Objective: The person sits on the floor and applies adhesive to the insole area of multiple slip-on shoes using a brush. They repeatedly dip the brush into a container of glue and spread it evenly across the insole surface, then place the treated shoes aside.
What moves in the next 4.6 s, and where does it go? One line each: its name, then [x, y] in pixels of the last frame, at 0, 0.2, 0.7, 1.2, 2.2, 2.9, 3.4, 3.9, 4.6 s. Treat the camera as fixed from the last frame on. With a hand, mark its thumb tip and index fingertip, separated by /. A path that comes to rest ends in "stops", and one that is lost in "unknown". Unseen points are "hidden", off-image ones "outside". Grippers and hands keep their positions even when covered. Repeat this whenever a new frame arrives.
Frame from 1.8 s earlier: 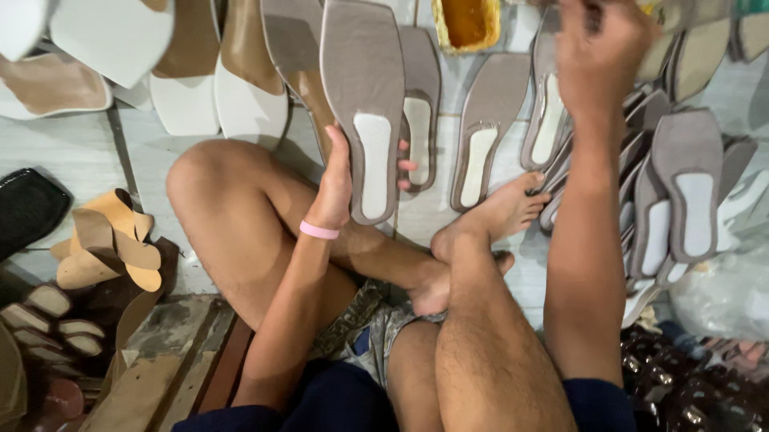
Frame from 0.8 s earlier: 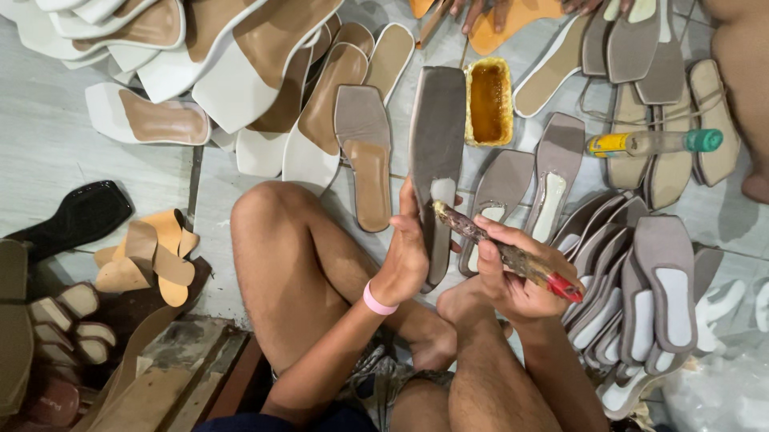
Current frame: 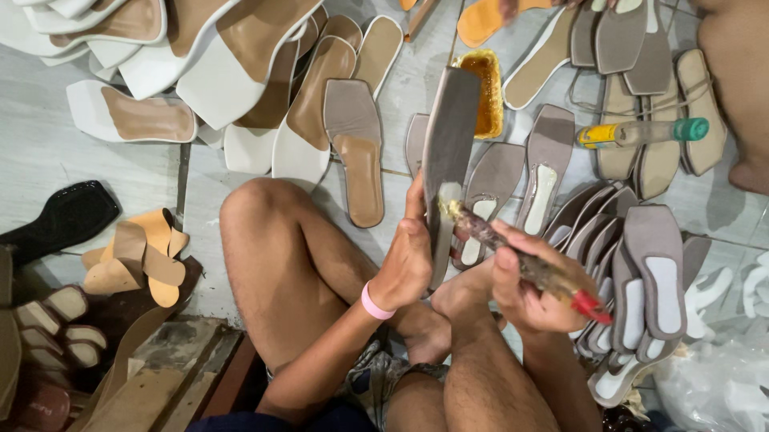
grey insole with white heel patch: [448, 172] [449, 173] [471, 194] [477, 198] [473, 198] [459, 194] [422, 171] [398, 155] [426, 152]
glue brush with red-tipped handle: [524, 260] [508, 269] [594, 226] [571, 236] [532, 245] [560, 236] [536, 236] [523, 272] [494, 236]
left hand: [409, 224]/[430, 162] [414, 231]/[427, 161] [457, 248]/[462, 186] [458, 249]/[469, 198] [462, 277]/[466, 190] [448, 247]/[454, 189] [384, 196]/[435, 178] [365, 183]/[436, 175] [400, 191]/[435, 166]
right hand: [501, 253]/[516, 234] [484, 254]/[502, 242] [566, 226]/[578, 209] [537, 240]/[555, 218] [499, 254]/[509, 224] [538, 234]/[544, 217] [521, 228]/[521, 219] [505, 265]/[509, 255] [463, 220]/[493, 203]

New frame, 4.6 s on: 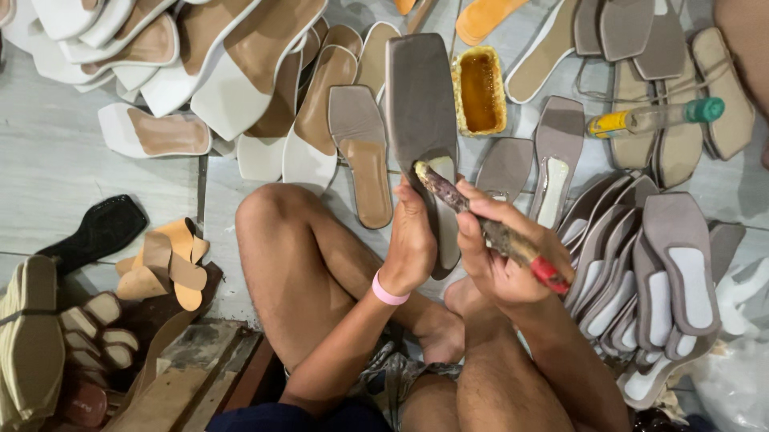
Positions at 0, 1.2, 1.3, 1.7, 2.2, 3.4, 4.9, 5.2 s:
grey insole with white heel patch: [427, 150] [380, 136] [380, 136] [370, 150] [376, 168] [382, 169] [353, 152] [359, 153]
glue brush with red-tipped handle: [493, 228] [499, 303] [504, 306] [584, 185] [500, 105] [495, 104] [486, 270] [469, 258]
left hand: [400, 189]/[438, 164] [361, 180]/[428, 151] [359, 180]/[427, 151] [341, 173]/[418, 162] [338, 196]/[401, 176] [345, 194]/[415, 180] [347, 214]/[384, 161] [355, 219]/[404, 163]
right hand: [461, 213]/[490, 195] [468, 291]/[491, 276] [481, 296]/[500, 283] [564, 183]/[561, 180] [486, 99]/[494, 92] [480, 98]/[490, 92] [459, 266]/[472, 246] [437, 254]/[461, 230]

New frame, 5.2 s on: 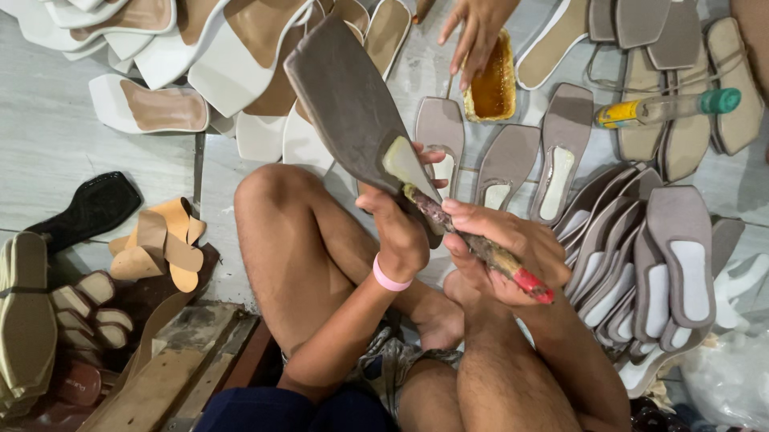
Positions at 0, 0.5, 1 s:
grey insole with white heel patch: [367, 132] [350, 128] [360, 116]
glue brush with red-tipped handle: [478, 244] [490, 279] [514, 288]
left hand: [360, 200]/[411, 145] [349, 187]/[395, 136] [325, 160]/[426, 136]
right hand: [445, 238]/[471, 214] [462, 270]/[484, 250] [487, 282]/[502, 266]

